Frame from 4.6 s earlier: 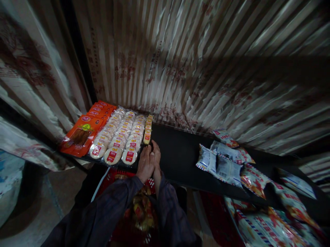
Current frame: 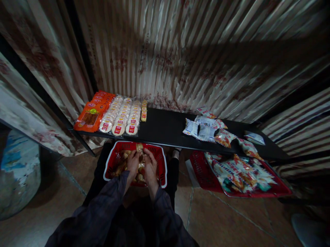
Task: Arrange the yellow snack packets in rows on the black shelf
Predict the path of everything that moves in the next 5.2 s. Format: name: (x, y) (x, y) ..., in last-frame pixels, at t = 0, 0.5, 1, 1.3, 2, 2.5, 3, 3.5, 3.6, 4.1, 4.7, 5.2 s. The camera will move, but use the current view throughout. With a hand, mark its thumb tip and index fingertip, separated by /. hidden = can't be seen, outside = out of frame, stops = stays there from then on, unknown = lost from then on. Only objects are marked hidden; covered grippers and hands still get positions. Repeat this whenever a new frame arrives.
yellow snack packet: (140, 148) (137, 151) (138, 145) (140, 140) (146, 139) (148, 134) (148, 132) (148, 127) (148, 126) (147, 123) (146, 119) (145, 118)
left hand: (140, 152)/(141, 151) (136, 152)/(137, 153) (138, 147)/(138, 147) (139, 144)/(141, 142) (140, 141)/(142, 141) (141, 137)/(143, 137) (141, 135)/(144, 134) (144, 129)/(146, 129) (144, 129)/(146, 128) (144, 128)/(147, 126) (146, 124)/(149, 122) (146, 123)/(148, 121)
right hand: (145, 155)/(144, 150) (143, 155)/(142, 152) (143, 152)/(140, 147) (143, 147)/(142, 143) (149, 143)/(149, 141) (150, 140)/(149, 138) (150, 136)/(149, 136) (150, 131)/(150, 131) (149, 130)/(149, 130) (148, 128)/(149, 127) (147, 124)/(149, 121) (146, 124)/(147, 121)

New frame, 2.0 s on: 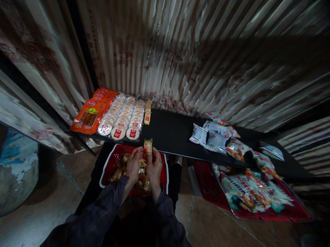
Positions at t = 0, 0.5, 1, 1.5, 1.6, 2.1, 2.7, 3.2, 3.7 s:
yellow snack packet: (148, 146) (150, 141) (151, 139) (151, 132) (151, 132) (150, 127) (149, 122) stops
left hand: (141, 150)/(143, 149) (142, 145)/(145, 144) (143, 142)/(146, 141) (146, 135)/(148, 135) (146, 135)/(149, 134) (147, 134)/(150, 131) (149, 129)/(152, 126) stops
right hand: (151, 153)/(151, 148) (152, 148)/(151, 145) (152, 144)/(152, 142) (152, 137)/(153, 136) (152, 136)/(152, 135) (151, 133)/(152, 131) (150, 128)/(152, 125) stops

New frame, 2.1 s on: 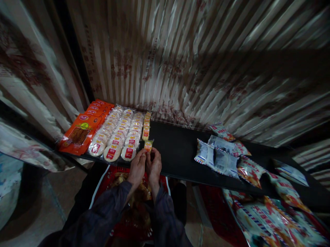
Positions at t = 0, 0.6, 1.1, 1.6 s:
yellow snack packet: (148, 145) (147, 139) stops
left hand: (144, 154)/(147, 151) (146, 149)/(150, 145) (146, 146)/(150, 142) (147, 147)/(149, 142)
right hand: (149, 152)/(150, 149) (148, 146)/(150, 141) stops

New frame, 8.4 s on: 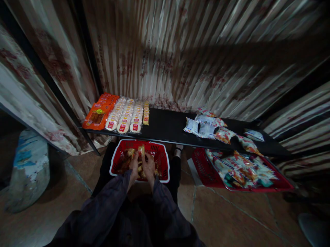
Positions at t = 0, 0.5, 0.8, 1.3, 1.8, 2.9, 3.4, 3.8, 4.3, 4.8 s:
yellow snack packet: (142, 152) (142, 153) (144, 152) (145, 145) (148, 138) (148, 131) (148, 129) (148, 126) stops
right hand: (143, 155)/(142, 153) (146, 157)/(145, 154) (146, 156)/(145, 153) (147, 150)/(146, 148) (149, 143)/(149, 141) (151, 133)/(149, 132) (150, 131)/(149, 129) (150, 129)/(149, 127) (150, 128)/(149, 126) (151, 127)/(149, 127)

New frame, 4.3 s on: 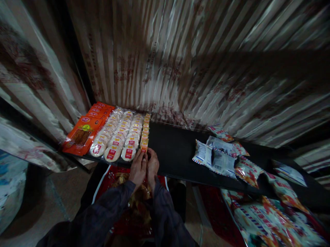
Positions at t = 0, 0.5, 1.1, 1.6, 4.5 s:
right hand: (147, 154)/(146, 149) (148, 153)/(146, 151) (148, 141)/(148, 138) unknown

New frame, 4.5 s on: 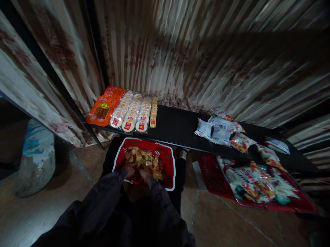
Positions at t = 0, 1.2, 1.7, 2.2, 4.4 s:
yellow snack packet: hidden hidden (140, 161) (141, 161) (148, 152)

